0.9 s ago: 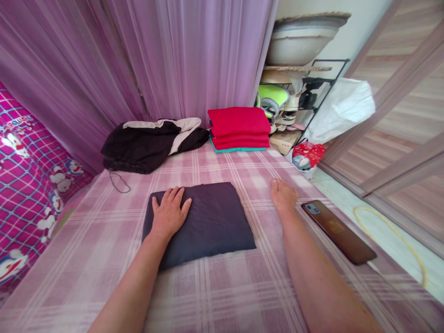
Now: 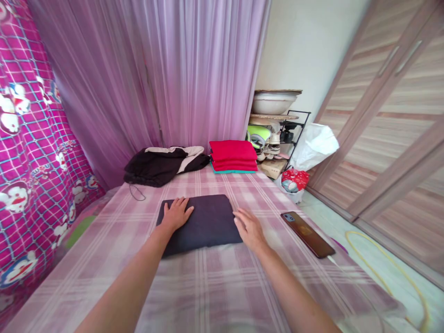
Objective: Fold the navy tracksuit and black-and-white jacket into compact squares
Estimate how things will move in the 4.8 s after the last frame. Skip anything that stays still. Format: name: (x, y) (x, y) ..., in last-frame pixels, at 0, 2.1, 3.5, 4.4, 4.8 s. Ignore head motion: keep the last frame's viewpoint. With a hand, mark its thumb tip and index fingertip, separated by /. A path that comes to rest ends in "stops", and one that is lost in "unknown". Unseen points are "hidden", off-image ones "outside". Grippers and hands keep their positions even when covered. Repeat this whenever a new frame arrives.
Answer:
folded navy tracksuit: (200, 222) (197, 220) (214, 146) (232, 145) (233, 144)
left hand: (191, 207)/(189, 199) (163, 227)/(162, 233) (195, 142)/(197, 139) (187, 189)/(186, 185) (184, 191)/(182, 187)
right hand: (236, 218)/(232, 213) (232, 227)/(231, 232) (239, 148)/(237, 144) (247, 154)/(254, 156) (244, 149)/(247, 147)

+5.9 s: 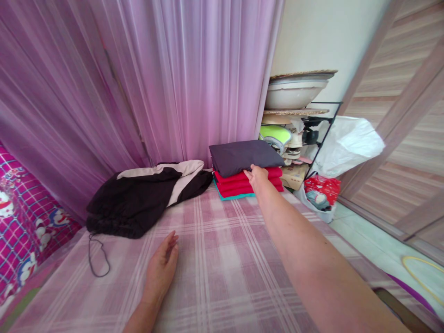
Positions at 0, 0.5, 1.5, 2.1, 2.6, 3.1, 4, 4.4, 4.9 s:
left hand: (176, 245)/(175, 232) (175, 243)/(176, 232) (176, 243)/(177, 233) (176, 243)/(176, 232) (176, 243)/(177, 232) (176, 244)/(177, 233) (155, 238)/(146, 228) (154, 238)/(145, 227) (149, 235)/(145, 229)
right hand: (250, 164)/(256, 160) (239, 231)/(234, 229) (260, 228)/(257, 226) (258, 228)/(255, 229) (263, 227)/(259, 223) stops

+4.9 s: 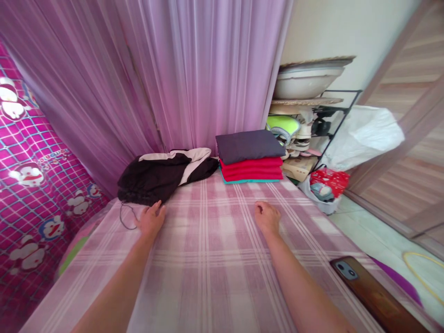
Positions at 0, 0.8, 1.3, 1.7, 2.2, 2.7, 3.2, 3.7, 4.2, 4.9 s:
black-and-white hooded jacket: (161, 174) (149, 200) (145, 210) (145, 210) (149, 212) (147, 211) (138, 219) stops
left hand: (164, 205)/(161, 201) (157, 262)/(165, 252) (153, 275)/(163, 267) (140, 290)/(147, 299) (126, 215)/(115, 203) (129, 217)/(134, 211) (147, 268)/(155, 260) (147, 272)/(152, 265) (148, 273)/(151, 264) (146, 276)/(150, 258)
right hand: (258, 207)/(254, 206) (259, 219)/(254, 215) (264, 242)/(259, 235) (267, 244)/(261, 238) stops

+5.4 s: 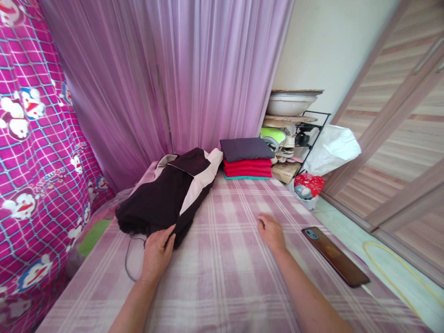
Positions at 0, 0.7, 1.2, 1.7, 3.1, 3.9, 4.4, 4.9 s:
black-and-white hooded jacket: (169, 194) (170, 194) (169, 194) (168, 194) (200, 225) (208, 216) (224, 200) (221, 197)
left hand: (174, 234)/(176, 226) (173, 235)/(177, 227) (173, 236)/(177, 227) (149, 234)/(153, 227) (149, 190)/(149, 190) (183, 158)/(181, 160) (183, 171)/(181, 167) (161, 217)/(164, 212)
right hand: (261, 222)/(255, 219) (251, 209)/(247, 206) (213, 167)/(205, 160) (222, 174)/(220, 178) (242, 171)/(245, 166) (287, 171)/(284, 170) (264, 179)/(260, 178) (210, 226)/(207, 226)

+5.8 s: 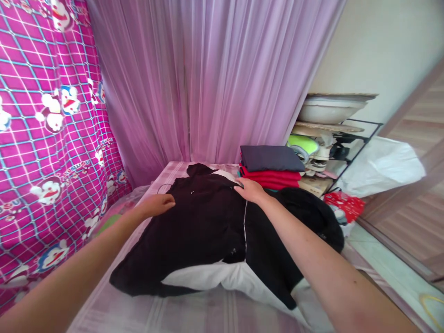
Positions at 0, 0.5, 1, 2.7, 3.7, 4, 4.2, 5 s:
black-and-white hooded jacket: (219, 236) (219, 242) (222, 245) (215, 223) (216, 229) (217, 229) (216, 227) (217, 233)
right hand: (234, 188)/(233, 181) (234, 209)/(226, 214) unknown

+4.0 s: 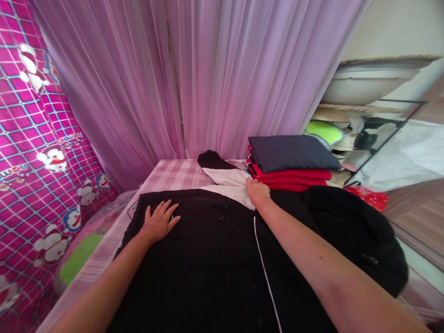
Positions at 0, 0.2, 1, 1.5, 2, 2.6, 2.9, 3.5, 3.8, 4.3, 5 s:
black-and-white hooded jacket: (225, 254) (226, 254) (227, 262) (229, 263) (231, 271) (235, 296) (230, 288) (231, 295) (229, 284) (230, 294) (231, 293)
left hand: (176, 217)/(177, 205) (177, 216)/(177, 205) (179, 214)/(177, 204) (189, 285)/(190, 258) (183, 299)/(184, 267) (177, 318)/(178, 282) (177, 318)/(178, 283) (179, 322)/(179, 285) (180, 321)/(180, 285) (180, 322)/(180, 286) (221, 303)/(213, 281)
right hand: (250, 186)/(248, 183) (241, 185)/(239, 182) (243, 210)/(240, 202) (313, 252)/(320, 232) (351, 312)/(325, 288) outside outside outside outside outside unknown

